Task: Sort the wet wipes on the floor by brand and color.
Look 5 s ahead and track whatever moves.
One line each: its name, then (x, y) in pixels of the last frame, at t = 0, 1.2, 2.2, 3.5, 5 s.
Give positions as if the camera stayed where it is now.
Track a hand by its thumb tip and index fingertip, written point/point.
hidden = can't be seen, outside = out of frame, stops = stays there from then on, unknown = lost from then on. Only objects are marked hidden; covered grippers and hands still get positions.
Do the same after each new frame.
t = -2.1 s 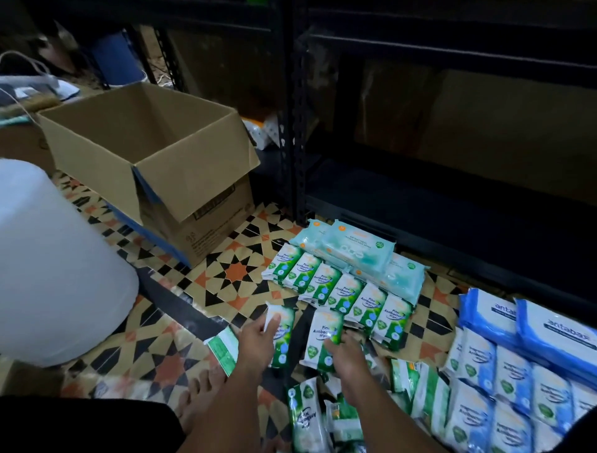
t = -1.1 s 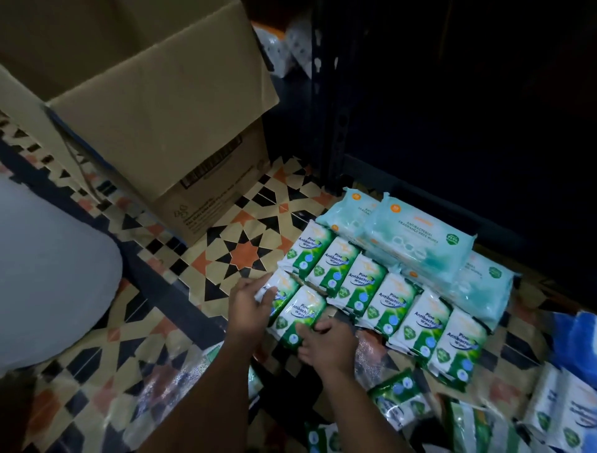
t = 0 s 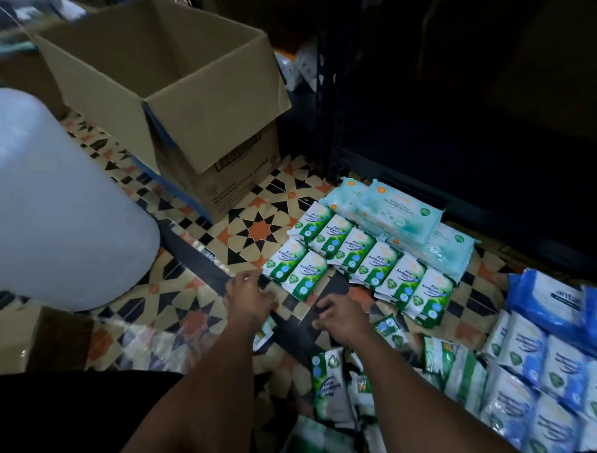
green and white wipes pack: (264, 333) (279, 290) (291, 245) (290, 246) (282, 253)
green and white wipes pack: (330, 385) (342, 291) (303, 276) (300, 273) (301, 269)
left hand: (272, 291)/(262, 270) (283, 301)/(273, 271) (282, 244)/(287, 232) (285, 245)/(282, 221) (346, 292)/(358, 275)
right hand: (313, 326)/(318, 311) (334, 318)/(340, 301) (304, 276)/(311, 281) (309, 282)/(320, 272) (387, 324)/(390, 318)

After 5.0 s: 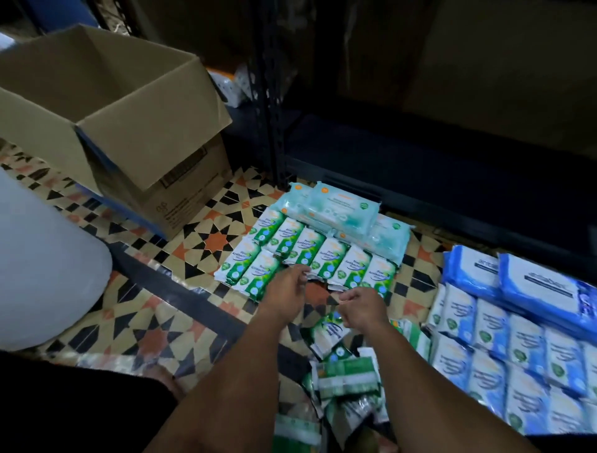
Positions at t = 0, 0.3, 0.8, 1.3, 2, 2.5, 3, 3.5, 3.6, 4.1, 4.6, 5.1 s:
green and white wipes pack: (328, 334) (328, 334) (332, 325) (313, 302) (290, 299) (288, 290) (286, 287) (286, 285) (286, 285) (284, 290) stops
green and white wipes pack: (347, 377) (347, 377) (345, 361) (361, 310) (316, 323) (309, 308) (307, 303) stops
green and white wipes pack: hidden hidden (324, 386) (324, 386) (324, 386) (324, 386) (324, 386) (324, 386) (324, 386) (324, 386) (342, 375) (335, 366)
green and white wipes pack: hidden (381, 383) (381, 383) (381, 383) (381, 383) (381, 383) (381, 383) (381, 383) (381, 383) (381, 383) (372, 374) (365, 365)
left hand: (300, 287)/(309, 270) (336, 340)/(325, 311) (325, 335)/(318, 327) (324, 277)/(314, 279) (291, 299)/(282, 282) (283, 324)/(286, 297) (288, 306)/(289, 289) (292, 302)/(292, 281) (293, 301)/(293, 279) (319, 328)/(324, 309) (340, 396)/(335, 345) (347, 377)/(339, 340)
right hand: (339, 311)/(340, 305) (331, 387)/(340, 350) (363, 381)/(353, 356) (367, 318)/(348, 314) (309, 333)/(325, 320) (307, 320)/(317, 318) (309, 318)/(320, 307) (312, 316)/(318, 305) (312, 320)/(319, 307) (338, 321)/(335, 314) (389, 374)/(364, 339) (371, 376)/(361, 343)

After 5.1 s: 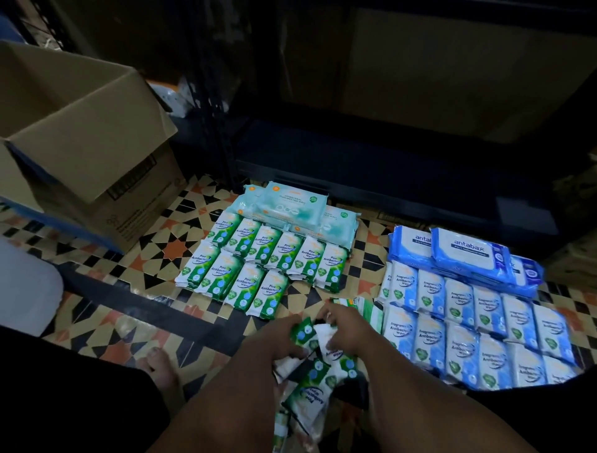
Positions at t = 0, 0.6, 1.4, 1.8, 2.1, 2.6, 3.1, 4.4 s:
green and white wipes pack: (297, 346) (280, 280) (248, 281) (252, 276) (249, 280) (247, 279) stops
green and white wipes pack: (332, 347) (317, 282) (279, 298) (271, 299) (270, 299) (268, 295) (272, 289) (267, 292)
green and white wipes pack: (351, 307) (351, 307) (351, 307) (351, 307) (351, 307) (351, 307) (351, 307) (326, 305)
green and white wipes pack: (371, 315) (371, 315) (371, 315) (371, 315) (371, 315) (371, 315) (371, 315) (345, 304)
left hand: (309, 354)/(301, 324) (282, 291)/(284, 258) (245, 270)/(236, 257) (247, 269)/(243, 257) (245, 270)/(232, 255) (249, 268)/(231, 257) (274, 268)/(260, 253) (331, 322)/(333, 306)
right hand: (331, 350)/(320, 322) (313, 262)/(330, 262) (276, 295)/(290, 285) (273, 289)/(290, 282) (273, 288)/(289, 287) (269, 284)/(284, 285) (278, 288)/(290, 283) (331, 333)/(343, 276)

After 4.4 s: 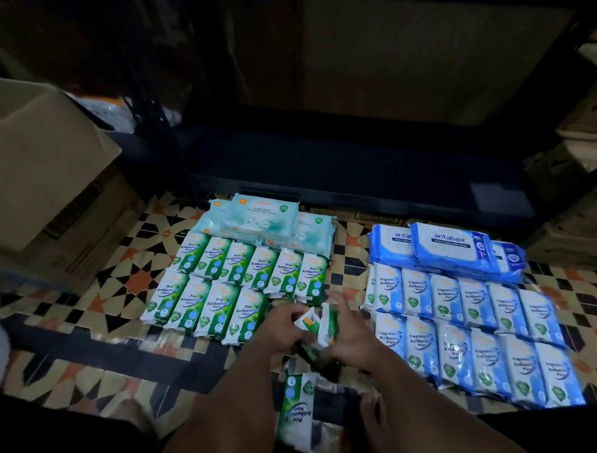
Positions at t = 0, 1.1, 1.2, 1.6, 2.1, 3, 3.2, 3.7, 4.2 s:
green and white wipes pack: (309, 324) (253, 308) (252, 303) (282, 329) (276, 320) (276, 323) (269, 329) stops
green and white wipes pack: (327, 324) (315, 304) (319, 305) (308, 335) (304, 332) (301, 330) stops
green and white wipes pack: outside outside outside outside outside outside outside outside (230, 411)
green and white wipes pack: (298, 411) (298, 411) (298, 411) (298, 411) (298, 411) (298, 411) (298, 411) (296, 423) (274, 362)
left hand: (315, 342)/(317, 323) (258, 317)/(234, 281) (254, 302)/(230, 282) (290, 315)/(279, 295) (283, 340)/(285, 323) (270, 343)/(280, 326) (264, 379)/(267, 373) outside/(260, 430) (236, 425)/(251, 390)
right hand: (317, 356)/(323, 291) (313, 305)/(335, 292) (310, 301)/(332, 298) (313, 323)/(318, 326) (307, 326)/(324, 326) (307, 341)/(320, 320) (287, 382)/(287, 359) (305, 411)/(277, 412) (261, 386)/(270, 354)

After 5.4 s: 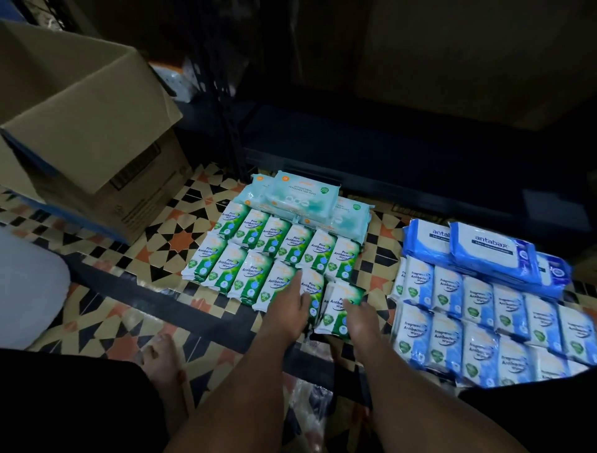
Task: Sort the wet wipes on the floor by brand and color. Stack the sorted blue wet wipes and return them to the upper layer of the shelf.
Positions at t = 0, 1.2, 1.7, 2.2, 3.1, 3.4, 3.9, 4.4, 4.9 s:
green and white wipes pack: (310, 291) (305, 293) (297, 298) (297, 298) (297, 298) (297, 298) hidden hidden hidden
green and white wipes pack: (340, 308) (331, 300) (328, 297) (328, 297) (328, 297) (328, 297) hidden hidden hidden
left hand: (308, 290)/(299, 266) (306, 294)/(296, 268) (288, 288)/(281, 253) (280, 272)/(268, 240) (282, 253)/(280, 228) (308, 257)/(305, 234) (396, 238)/(392, 234) (445, 237)/(440, 232) (495, 240)/(468, 224)
right hand: (349, 300)/(358, 302) (335, 295)/(355, 287) (297, 287)/(321, 259) (288, 277)/(309, 254) (289, 263)/(306, 242) (318, 254)/(325, 247) (422, 241)/(414, 242) (508, 252)/(499, 256) (540, 263)/(556, 274)

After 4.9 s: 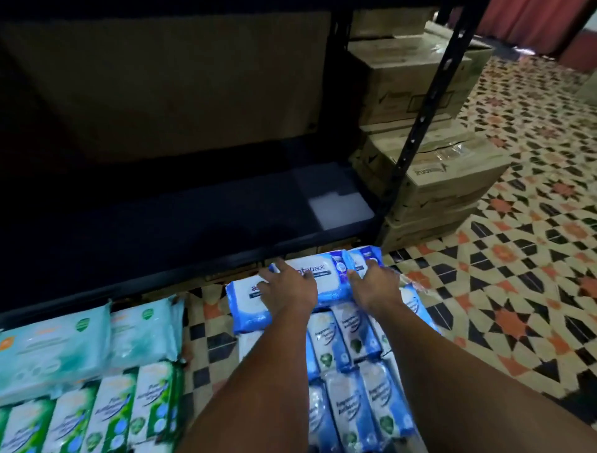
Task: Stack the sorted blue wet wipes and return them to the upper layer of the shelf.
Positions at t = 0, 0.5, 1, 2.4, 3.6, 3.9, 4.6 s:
stack of blue Antabax wipes packs: (328, 276) (344, 269) (348, 269) (349, 262) (364, 212) (368, 114) outside
left hand: (306, 271)/(278, 264) (335, 262)/(308, 253) (342, 261)/(310, 247) (339, 259)/(305, 250) (361, 193)/(312, 179) (375, 31)/(290, 34) unknown
right hand: (352, 270)/(370, 267) (365, 258)/(370, 250) (371, 260)/(374, 252) (375, 257)/(378, 241) (412, 189)/(433, 174) (464, 33)/(489, 30) outside

